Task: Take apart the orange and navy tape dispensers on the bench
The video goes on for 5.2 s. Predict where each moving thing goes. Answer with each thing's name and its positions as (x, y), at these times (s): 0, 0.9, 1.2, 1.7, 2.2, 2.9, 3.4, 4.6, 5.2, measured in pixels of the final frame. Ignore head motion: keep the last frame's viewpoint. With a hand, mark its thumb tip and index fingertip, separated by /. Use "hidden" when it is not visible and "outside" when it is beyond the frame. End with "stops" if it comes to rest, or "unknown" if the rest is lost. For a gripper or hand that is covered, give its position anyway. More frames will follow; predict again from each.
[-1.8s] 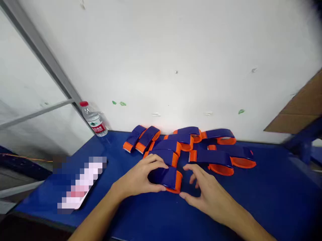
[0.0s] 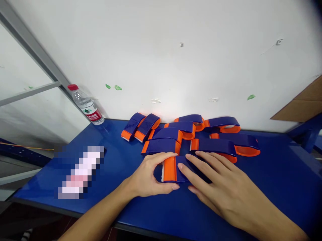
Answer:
orange tape dispenser body: (191, 175) (192, 175) (190, 175) (189, 176) (190, 177) (190, 179) (192, 182) (201, 191) (202, 186)
navy dispenser cover: (192, 170) (192, 170) (192, 171) (191, 172) (192, 172) (191, 173) (195, 179) (235, 187) hidden
small navy side cap: hidden hidden hidden hidden hidden (175, 187) (171, 192) (164, 187) (167, 186)
left hand: (179, 191)/(177, 155) (180, 188)/(179, 158) (183, 188)/(180, 158) (178, 186)/(179, 159) (177, 188)/(179, 161) (180, 193)/(181, 163) (177, 199)/(181, 165) (169, 198)/(177, 164) (171, 198)/(177, 162)
right hand: (194, 184)/(181, 167) (194, 179)/(183, 171) (200, 183)/(182, 169) (194, 184)/(181, 172) (192, 183)/(181, 173) (198, 181)/(186, 172) (193, 190)/(187, 178) (225, 192)/(216, 168) unknown

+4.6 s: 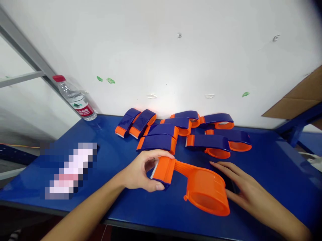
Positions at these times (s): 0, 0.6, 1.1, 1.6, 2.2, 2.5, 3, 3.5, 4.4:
orange tape dispenser body: (196, 185) (197, 181) (198, 172) (200, 171) (200, 182) (199, 180) (197, 183) (198, 188) (189, 199)
small navy side cap: (160, 183) (162, 182) (161, 178) (163, 170) (165, 165) (167, 168) (164, 171) (165, 170) hidden
left hand: (165, 194)/(173, 160) (167, 194)/(173, 158) (167, 187)/(172, 153) (176, 175)/(171, 149) (170, 166)/(171, 152) (171, 166)/(171, 154) (169, 168)/(170, 155) (173, 172)/(172, 155) (170, 174)/(180, 160)

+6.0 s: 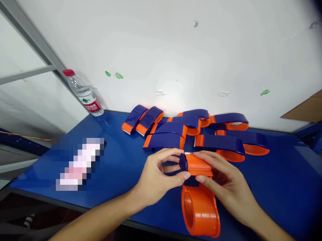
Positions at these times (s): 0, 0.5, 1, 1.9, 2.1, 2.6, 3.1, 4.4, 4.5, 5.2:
orange tape dispenser body: (200, 197) (203, 199) (204, 198) (252, 208) (273, 211) (272, 213) (270, 218) outside (317, 219) (298, 215)
small navy side cap: (183, 163) (185, 164) (186, 165) (190, 176) hidden hidden hidden hidden hidden (212, 174)
black roller: hidden hidden hidden (218, 164) (231, 164) (227, 167) (221, 173) (223, 181) (219, 184) (218, 197)
left hand: (191, 177)/(186, 153) (191, 178)/(185, 154) (192, 179)/(186, 157) (195, 189)/(198, 171) (207, 199)/(212, 176) (212, 187)/(210, 175) (232, 179)/(219, 163) (242, 198)/(217, 175) (238, 203)/(216, 178) (233, 213)/(228, 192)
right hand: (197, 176)/(194, 156) (197, 176)/(195, 156) (199, 178)/(196, 157) (237, 179)/(225, 153) (255, 178)/(237, 152) (252, 182)/(233, 156) (248, 189)/(228, 163) (269, 174)/(246, 151) (271, 171)/(249, 148) (262, 179)/(241, 155)

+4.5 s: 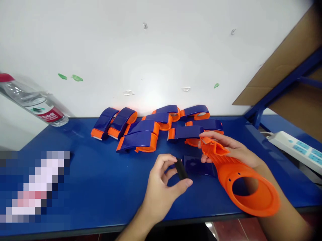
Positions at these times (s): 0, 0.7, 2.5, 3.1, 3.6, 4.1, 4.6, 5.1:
orange tape dispenser body: (239, 177) (231, 178) (186, 158) (189, 157) (188, 161) (188, 160) (177, 154) (178, 155)
black roller: (181, 170) (189, 181) (162, 203) hidden hidden hidden hidden hidden
serrated metal blade: hidden (204, 154) (160, 146) (156, 141) (158, 143) (158, 143) (160, 147) (160, 149)
left hand: (192, 181)/(177, 165) (200, 191)/(195, 175) (161, 142)/(159, 156) (157, 139)/(155, 153) (157, 143)/(155, 156) (158, 143)/(157, 157) (159, 146)/(158, 162) (160, 147)/(158, 164)
right hand: (214, 150)/(201, 135) (211, 158)/(198, 142) (177, 207)/(162, 194) (193, 184)/(190, 177) (201, 180)/(202, 176) (216, 167)/(218, 151) (172, 157)/(172, 142) (172, 158)/(172, 142)

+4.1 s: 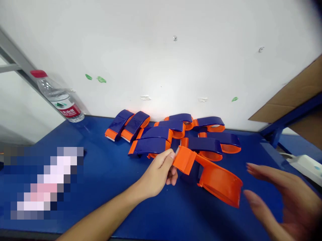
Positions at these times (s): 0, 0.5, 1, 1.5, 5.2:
orange tape dispenser body: (210, 175) (196, 167) (197, 169) (197, 168) (252, 175)
serrated metal blade: (177, 153) (177, 156) (178, 159) (178, 162) (215, 202)
left hand: (176, 152)/(174, 167) (177, 155)/(175, 173) (178, 156)/(174, 174) (178, 157)/(173, 175) (136, 153)/(136, 138)
right hand: (242, 188)/(245, 170) (190, 170)/(190, 153) stops

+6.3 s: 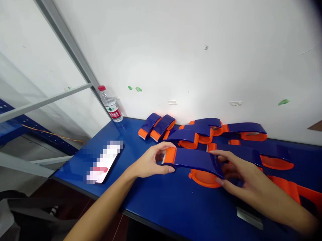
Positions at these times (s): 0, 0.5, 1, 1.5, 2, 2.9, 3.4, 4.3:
orange tape dispenser body: (195, 166) (214, 176) (210, 174) (210, 175) (209, 176) (211, 179) (213, 181) (201, 198)
navy dispenser cover: (197, 160) (221, 170) (214, 168) (215, 169) (212, 168) (212, 170) (213, 170) (221, 163)
left hand: (174, 171)/(176, 150) (194, 182)/(196, 159) (197, 182)/(198, 160) (200, 183)/(199, 163) (200, 179)/(199, 164) (201, 186)/(200, 166) (203, 187)/(202, 167) (168, 189)/(183, 161)
right hand: (219, 176)/(211, 152) (228, 180)/(222, 154) (216, 175)/(204, 165) (212, 173)/(205, 167) (214, 173)/(205, 166) (213, 175)/(203, 169) (216, 176)/(205, 168) (216, 168)/(210, 153)

